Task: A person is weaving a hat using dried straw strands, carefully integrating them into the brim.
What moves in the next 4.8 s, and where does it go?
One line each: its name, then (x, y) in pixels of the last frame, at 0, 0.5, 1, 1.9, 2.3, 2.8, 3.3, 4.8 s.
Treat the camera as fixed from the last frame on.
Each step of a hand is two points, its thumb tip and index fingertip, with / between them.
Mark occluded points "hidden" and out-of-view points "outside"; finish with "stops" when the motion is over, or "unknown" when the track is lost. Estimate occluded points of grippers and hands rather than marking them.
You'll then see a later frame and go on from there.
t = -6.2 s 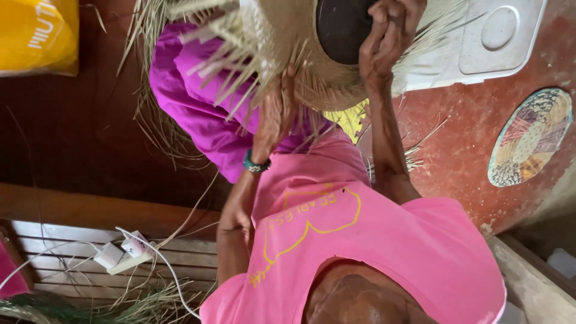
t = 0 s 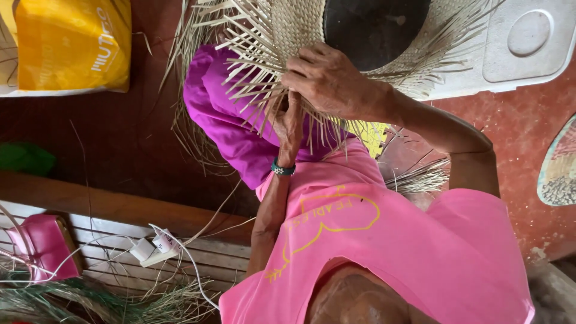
woven straw hat on a black form: (356, 36) (356, 36) (356, 38) (356, 40) (354, 44) (352, 47) (350, 52) (346, 56)
left hand: (296, 93)/(294, 84) (284, 94)/(293, 79) (292, 87)/(289, 82) (287, 91)/(282, 92) (285, 91)/(290, 96) (285, 95)/(284, 96) (283, 95)/(282, 102) (286, 99)/(288, 100)
right hand: (290, 82)/(288, 79) (290, 84)/(286, 77) (295, 77)/(291, 78) (287, 96)/(287, 98) (288, 117)/(277, 119) (288, 110)/(302, 92) (295, 94)/(305, 91) (284, 91)/(285, 93)

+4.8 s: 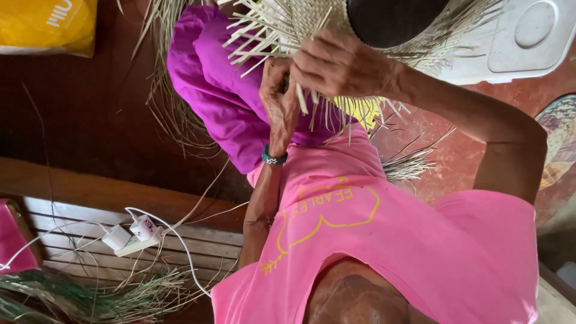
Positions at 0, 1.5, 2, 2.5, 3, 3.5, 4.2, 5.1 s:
left hand: (299, 70)/(299, 72) (294, 65)/(299, 77) (294, 70)/(300, 69) (300, 64)/(305, 69) (296, 58)/(301, 71) (298, 60)/(300, 56) (300, 59)/(297, 55) (292, 60)/(292, 63)
right hand: (297, 60)/(300, 63) (310, 36)/(301, 32) (292, 54)/(295, 55) (292, 50)/(305, 46) (302, 52)/(305, 53) (288, 44)/(303, 40) (302, 39)/(297, 36) (302, 69)/(326, 57)

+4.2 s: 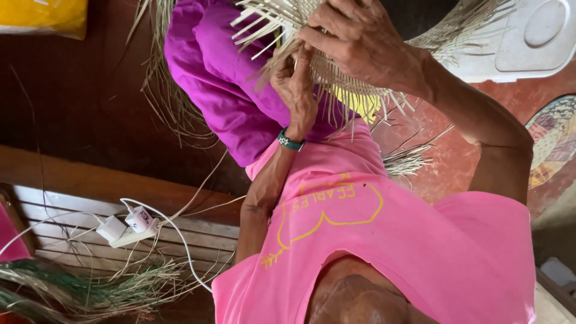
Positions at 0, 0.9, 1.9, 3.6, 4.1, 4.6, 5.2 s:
left hand: (306, 52)/(303, 47) (299, 54)/(299, 56) (301, 51)/(299, 54) (282, 59)/(281, 58) (307, 49)/(304, 38) (290, 54)/(299, 53) (289, 38)/(295, 60)
right hand: (311, 31)/(305, 29) (309, 63)/(334, 51) unknown

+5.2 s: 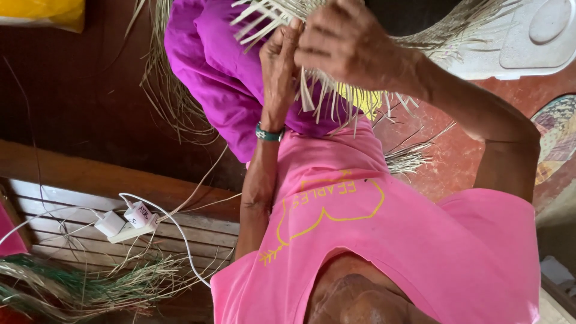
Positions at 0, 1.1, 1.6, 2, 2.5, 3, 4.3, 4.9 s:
left hand: (293, 31)/(298, 54) (302, 42)/(301, 51) (301, 46)/(304, 45) (301, 41)/(306, 40) (301, 36)/(307, 44) (307, 37)/(311, 34) (301, 26)/(300, 36) (294, 38)/(299, 31)

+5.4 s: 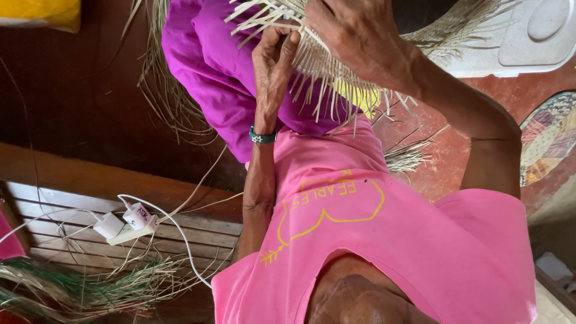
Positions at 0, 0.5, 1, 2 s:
woven straw hat on a black form: (387, 18) (383, 16) outside outside
right hand: outside/(325, 16) (311, 5)/(308, 5) (304, 27)/(295, 21) (326, 15)/(303, 20)

